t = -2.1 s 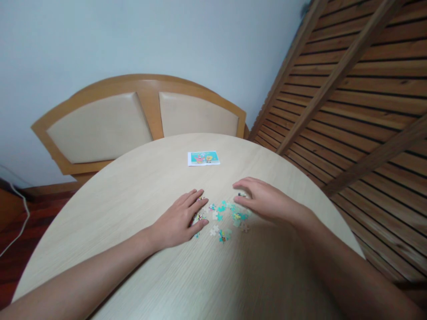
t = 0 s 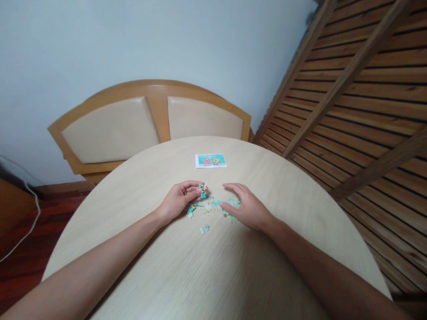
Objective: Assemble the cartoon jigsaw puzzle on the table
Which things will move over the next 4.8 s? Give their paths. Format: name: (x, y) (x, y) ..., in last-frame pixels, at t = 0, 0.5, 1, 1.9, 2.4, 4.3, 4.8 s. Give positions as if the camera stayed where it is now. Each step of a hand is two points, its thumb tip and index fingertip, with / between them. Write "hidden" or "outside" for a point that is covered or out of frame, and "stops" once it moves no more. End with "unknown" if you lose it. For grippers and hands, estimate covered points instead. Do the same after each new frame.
pile of colorful jigsaw puzzle pieces: (208, 204) (201, 205) (204, 207) (204, 209) (204, 204) (172, 184) (167, 185)
left hand: (205, 190)/(205, 187) (203, 189)/(200, 188) (205, 199)/(204, 197) (203, 202)/(202, 203) (193, 211)/(205, 203) (170, 170)/(173, 169) (207, 208)/(213, 192)
right hand: (221, 203)/(221, 187) (198, 213)/(200, 198) (209, 198)/(206, 199) (207, 209)/(204, 203) (210, 207)/(207, 201) (176, 180)/(175, 173) (222, 202)/(222, 185)

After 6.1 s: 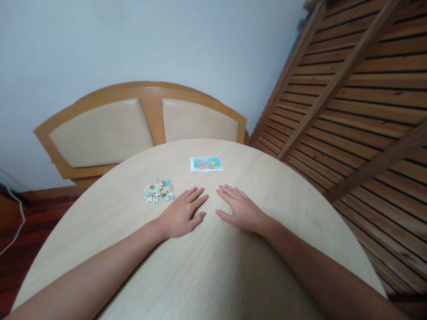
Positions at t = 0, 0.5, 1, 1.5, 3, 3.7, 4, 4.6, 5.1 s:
pile of colorful jigsaw puzzle pieces: (160, 191) (160, 191) (160, 191) (167, 189) (211, 209) (209, 209) (209, 209) (209, 209) (205, 208)
left hand: (204, 214)/(208, 197) (204, 214)/(208, 197) (202, 211)/(207, 198) (178, 188)/(170, 180) (205, 210)/(211, 205) (203, 208)/(207, 204) (205, 209)/(210, 204) (206, 210)/(209, 211) (187, 193)/(191, 194)

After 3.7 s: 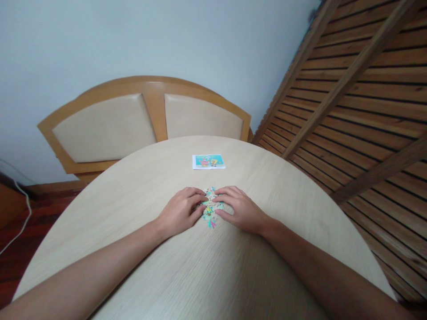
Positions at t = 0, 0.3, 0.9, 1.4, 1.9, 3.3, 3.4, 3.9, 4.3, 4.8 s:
left hand: (205, 206)/(209, 202) (206, 207)/(211, 202) (208, 208)/(210, 210) (189, 191)/(193, 192) (192, 193)/(195, 195) (192, 213)/(194, 214) (193, 211)/(193, 214) (184, 207)/(184, 210) (185, 205)/(183, 207) (197, 207)/(195, 202)
right hand: (216, 212)/(212, 203) (217, 208)/(216, 207) (213, 212)/(209, 206) (218, 207)/(219, 208) (221, 208)/(223, 211) (235, 201)/(231, 196) (232, 204)/(229, 197) (233, 210)/(234, 206) (232, 208)/(231, 203) (228, 208)/(228, 205)

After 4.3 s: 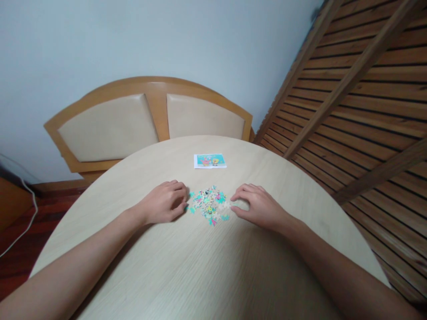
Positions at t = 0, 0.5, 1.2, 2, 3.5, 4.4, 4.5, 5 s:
left hand: (187, 203)/(185, 205) (198, 205)/(196, 201) (198, 206)/(199, 202) (190, 198)/(191, 202) (201, 212)/(205, 215) (204, 211)/(208, 210) (205, 211)/(208, 210) (197, 204)/(203, 206)
right hand: (233, 207)/(232, 202) (229, 206)/(229, 204) (227, 204)/(226, 202) (233, 203)/(233, 205) (221, 215)/(221, 216) (222, 216)/(224, 215) (222, 216)/(222, 214) (225, 210)/(225, 214)

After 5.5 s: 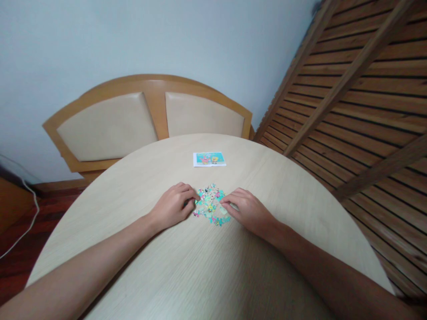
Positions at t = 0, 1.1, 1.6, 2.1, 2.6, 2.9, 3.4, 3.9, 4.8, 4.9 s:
left hand: (193, 200)/(199, 202) (201, 207)/(210, 206) (195, 200)/(205, 195) (192, 198)/(198, 195) (200, 201)/(206, 190) (201, 203)/(207, 192) (201, 202)/(208, 196) (203, 204)/(211, 195) (204, 207)/(213, 196) (204, 207)/(213, 196)
right hand: (222, 204)/(220, 206) (219, 204)/(220, 207) (221, 207)/(221, 202) (218, 208)/(212, 192) (218, 211)/(212, 197) (219, 211)/(213, 205) (218, 212)/(212, 208) (220, 206)/(212, 203) (218, 206)/(211, 195) (218, 209)/(210, 199)

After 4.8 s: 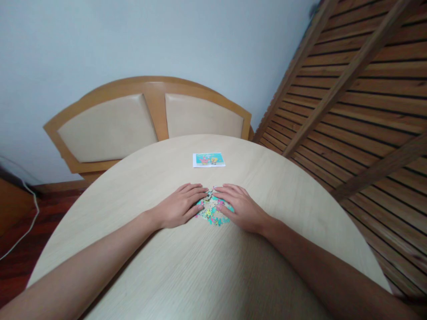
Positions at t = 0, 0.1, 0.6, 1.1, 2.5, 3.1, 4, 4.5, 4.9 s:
left hand: (203, 207)/(212, 196) (204, 208)/(213, 196) (197, 193)/(203, 188) (196, 194)/(200, 184) (201, 206)/(210, 205) (198, 198)/(205, 191) (202, 210)/(211, 204) (203, 214)/(214, 203) (203, 214)/(211, 205)
right hand: (217, 206)/(210, 195) (217, 209)/(210, 199) (218, 212)/(211, 209) (229, 194)/(225, 187) (215, 213)/(212, 201) (217, 212)/(212, 200) (218, 212)/(212, 201) (218, 212)/(212, 200) (218, 212)/(213, 205)

